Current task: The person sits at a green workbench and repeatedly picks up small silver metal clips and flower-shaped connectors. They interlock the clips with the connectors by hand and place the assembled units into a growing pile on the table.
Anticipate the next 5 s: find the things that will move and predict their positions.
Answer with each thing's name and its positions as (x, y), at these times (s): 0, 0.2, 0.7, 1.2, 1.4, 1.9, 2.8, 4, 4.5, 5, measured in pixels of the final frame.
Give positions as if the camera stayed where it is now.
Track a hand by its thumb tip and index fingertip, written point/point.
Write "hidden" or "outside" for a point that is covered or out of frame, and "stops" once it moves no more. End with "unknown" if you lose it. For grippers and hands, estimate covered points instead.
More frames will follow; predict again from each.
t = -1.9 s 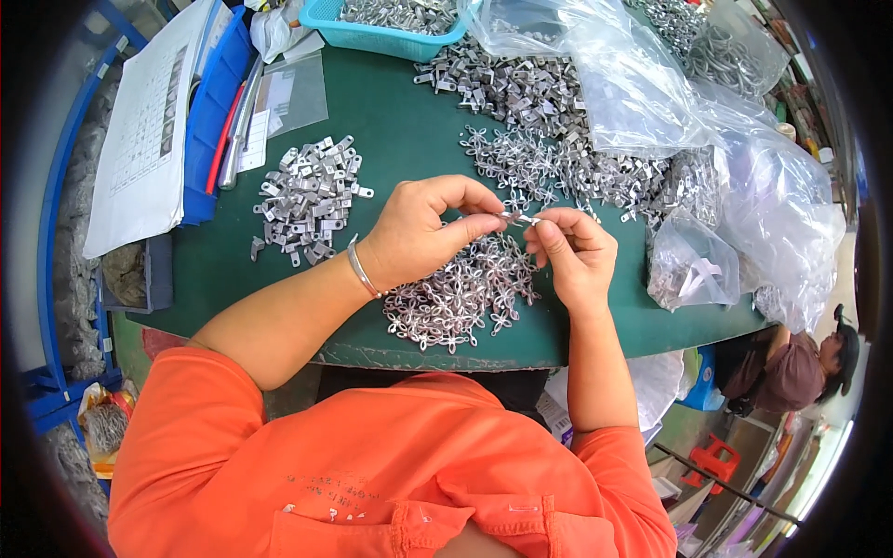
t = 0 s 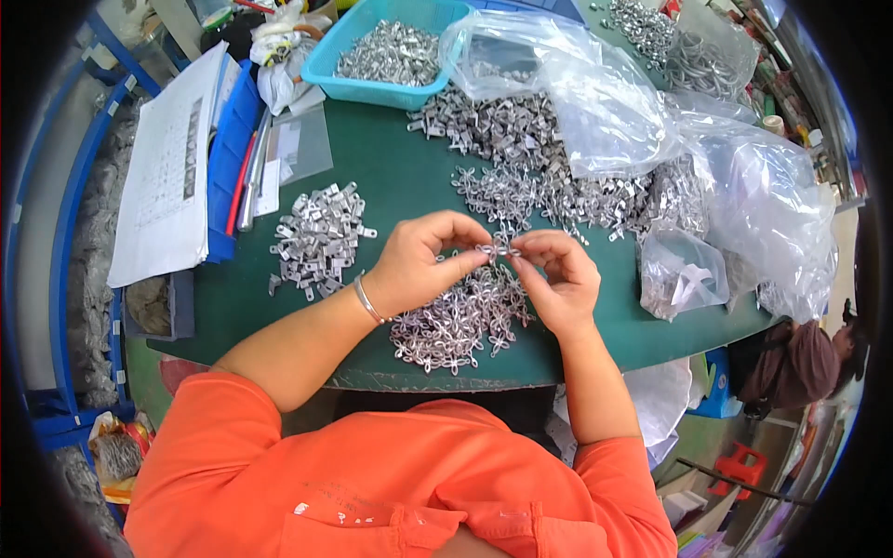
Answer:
silver flower-shaped connector: (500, 250) (497, 248) (506, 259) (500, 239) (501, 219) (505, 224) (493, 221) (485, 235) hidden hidden
silver flower-shaped connector: hidden hidden hidden hidden hidden hidden hidden hidden (504, 230) (484, 242)
left hand: (478, 260)/(481, 237) (476, 256)/(479, 230) (487, 257)/(484, 249) (484, 243)/(480, 235) (478, 228)/(473, 221) (482, 226)/(479, 219) (468, 222)/(465, 213) (462, 230)/(467, 217) (454, 263)/(461, 263) (469, 240)/(470, 230)
right hand: (516, 260)/(525, 244) (519, 260)/(530, 241) (517, 270)/(516, 256) (518, 251)/(517, 237) (524, 230)/(525, 218) (522, 233)/(524, 221) (513, 235)/(520, 228) (516, 226)/(513, 236) (506, 242)/(520, 229) (494, 249)/(503, 237)

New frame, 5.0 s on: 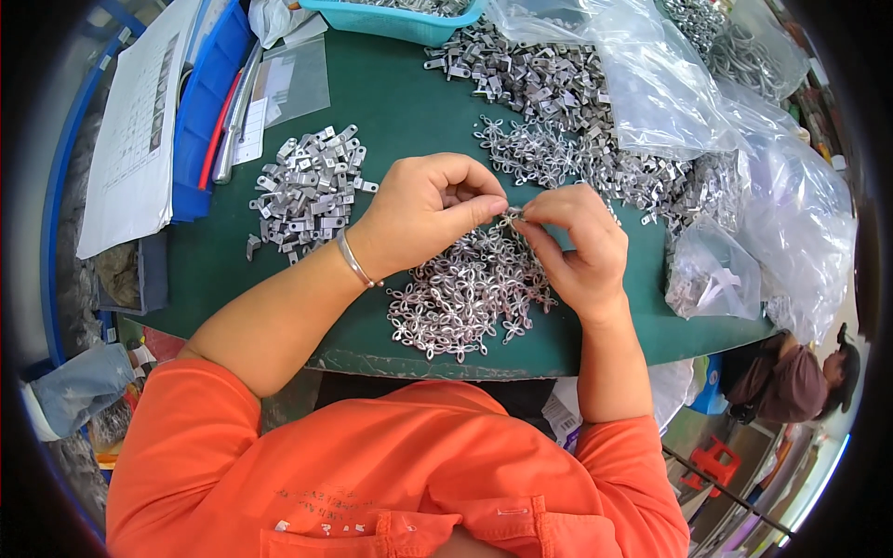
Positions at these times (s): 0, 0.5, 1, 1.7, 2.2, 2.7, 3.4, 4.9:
silver flower-shaped connector: (513, 212) (526, 199) (522, 205) (521, 222) hidden hidden hidden hidden
silver flower-shaped connector: hidden hidden hidden hidden (566, 190) (517, 204) (517, 199) (517, 211)
left hand: (495, 207)/(498, 195) (494, 199)/(501, 167) (491, 200)/(504, 188) (488, 217)/(502, 203) (482, 233)/(496, 234) (499, 219)/(509, 180) (492, 205)/(498, 186) (495, 211)/(501, 197)
right hand: (524, 222)/(538, 210) (537, 212)/(547, 198) (538, 218)/(542, 212) (566, 205)/(567, 195) (580, 203)/(585, 203) (547, 211)/(549, 196) (541, 214)/(541, 202) (557, 201)/(548, 212)

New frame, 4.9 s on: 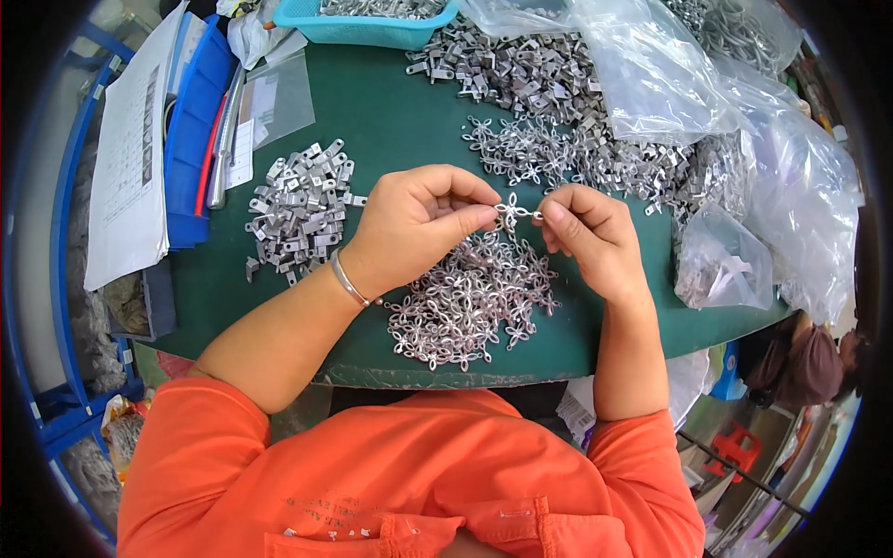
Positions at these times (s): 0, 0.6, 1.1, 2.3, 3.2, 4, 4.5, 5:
silver flower-shaped connector: hidden (560, 179) (514, 211) (523, 228) hidden hidden hidden hidden
left hand: (488, 215)/(494, 200) (496, 235)/(496, 231) (487, 218)/(489, 200) (486, 236)/(492, 221) (496, 223)/(510, 208) (491, 211)/(501, 210) (493, 216)/(499, 214) (491, 219)/(497, 214)
right hand: (553, 199)/(544, 211) (566, 204)/(572, 198) (538, 229)/(539, 200) (566, 204)/(559, 204) (525, 260)/(524, 261) (531, 271)/(541, 258) unknown

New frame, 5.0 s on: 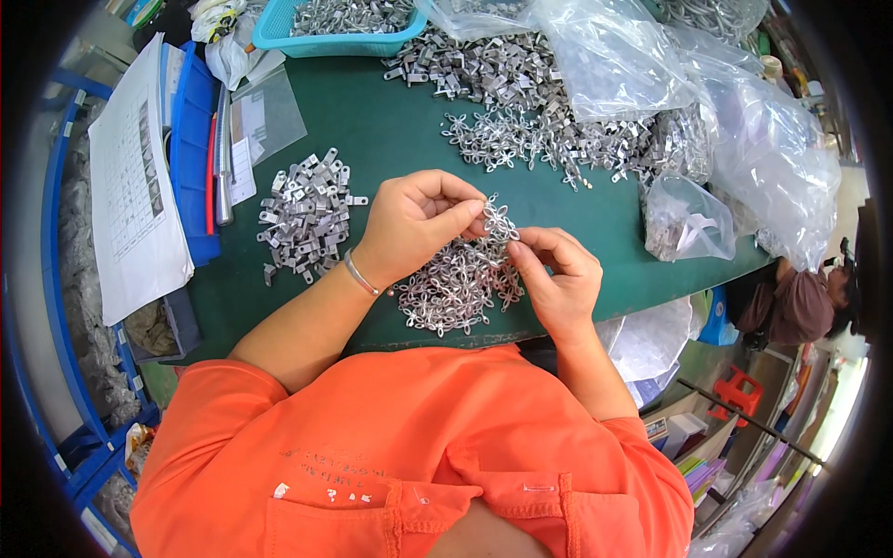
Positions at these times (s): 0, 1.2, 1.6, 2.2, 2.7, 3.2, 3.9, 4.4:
silver flower-shaped connector: (498, 219) (510, 228) (510, 229) (509, 234) (509, 233) (510, 236) hidden hidden
silver flower-shaped connector: hidden hidden hidden hidden hidden hidden (569, 185) (513, 230)
left hand: (475, 205)/(480, 199) (485, 230)/(490, 212) (489, 239)/(495, 217) (485, 238)/(491, 224) (485, 238)/(490, 225) (487, 238)/(490, 225) (467, 226)/(471, 225) (489, 240)/(494, 218)
right hand: (511, 245)/(518, 235) (519, 248)/(524, 236) (528, 247)/(550, 221) (525, 248)/(550, 220) (522, 252)/(537, 225) (523, 250)/(528, 241) (577, 196)/(583, 196) (533, 236)/(535, 233)

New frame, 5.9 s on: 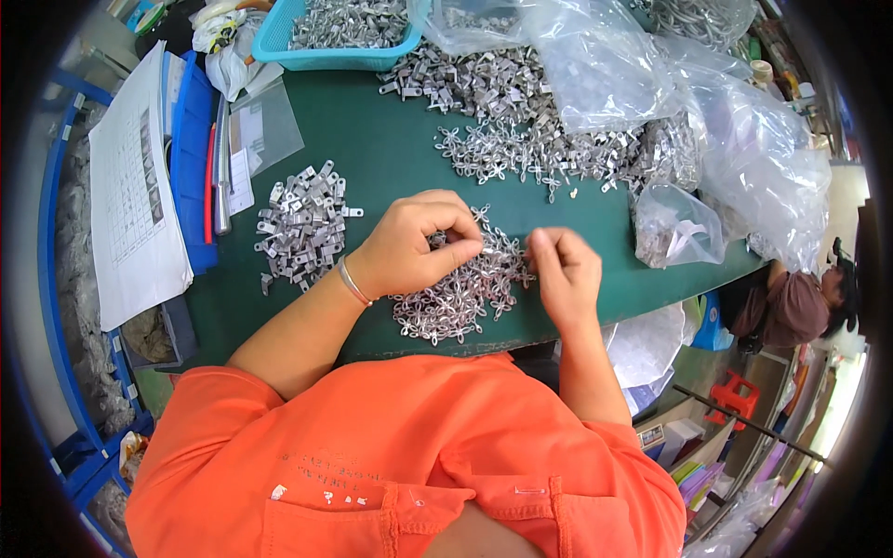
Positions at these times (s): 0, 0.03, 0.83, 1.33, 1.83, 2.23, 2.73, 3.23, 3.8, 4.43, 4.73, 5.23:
silver flower-shaped connector: hidden hidden hidden hidden hidden (567, 172) (496, 226) hidden hidden hidden hidden hidden
silver flower-shaped connector: hidden hidden hidden hidden hidden hidden hidden hidden (528, 201) (500, 232) (502, 237) hidden
left hand: (475, 246)/(472, 240) (472, 247)/(469, 244) (477, 234)/(479, 221) (477, 239)/(473, 233) (474, 246)/(470, 244) (474, 239)/(472, 235) (476, 233)/(482, 212) (462, 237)/(471, 240) (474, 231)/(483, 201) (475, 229)/(481, 219) (475, 231)/(483, 222) (464, 249)/(470, 248)
right hand: (534, 238)/(531, 240) (543, 224)/(544, 224) (516, 246)/(528, 224) (519, 254)/(519, 252) (558, 185)/(566, 179) (571, 182)/(574, 179) (522, 231)/(513, 235) (519, 244)/(522, 238) (543, 217)/(550, 212) (515, 246)/(524, 239) (518, 249)/(528, 246) (533, 214)/(541, 212)

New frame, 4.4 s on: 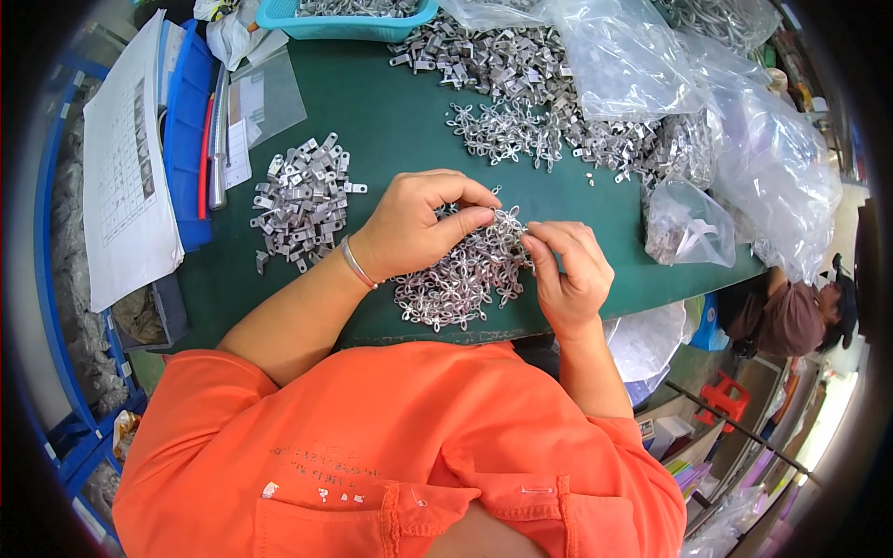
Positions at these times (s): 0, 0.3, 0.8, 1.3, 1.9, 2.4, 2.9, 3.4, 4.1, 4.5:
silver flower-shaped connector: hidden hidden hidden hidden (571, 172) (538, 207) hidden hidden hidden hidden
silver flower-shaped connector: hidden hidden hidden hidden hidden hidden hidden (536, 165) (514, 212) (512, 220)
left hand: (485, 215)/(491, 205) (484, 217)/(493, 209) (472, 236)/(479, 235) (477, 215)/(488, 202) (491, 220)/(491, 203) (491, 219)/(492, 199) (480, 226)/(482, 217) (495, 235)/(498, 204) (485, 208)/(487, 200) (487, 208)/(487, 205)
right hand: (525, 236)/(536, 228) (528, 239)/(539, 236) (544, 203)/(553, 202) (552, 171)/(562, 169) (578, 181)/(580, 180) (563, 210)/(556, 202) (546, 210)/(546, 204) (550, 182)/(555, 178) (534, 226)/(535, 214) (543, 222)/(537, 213)

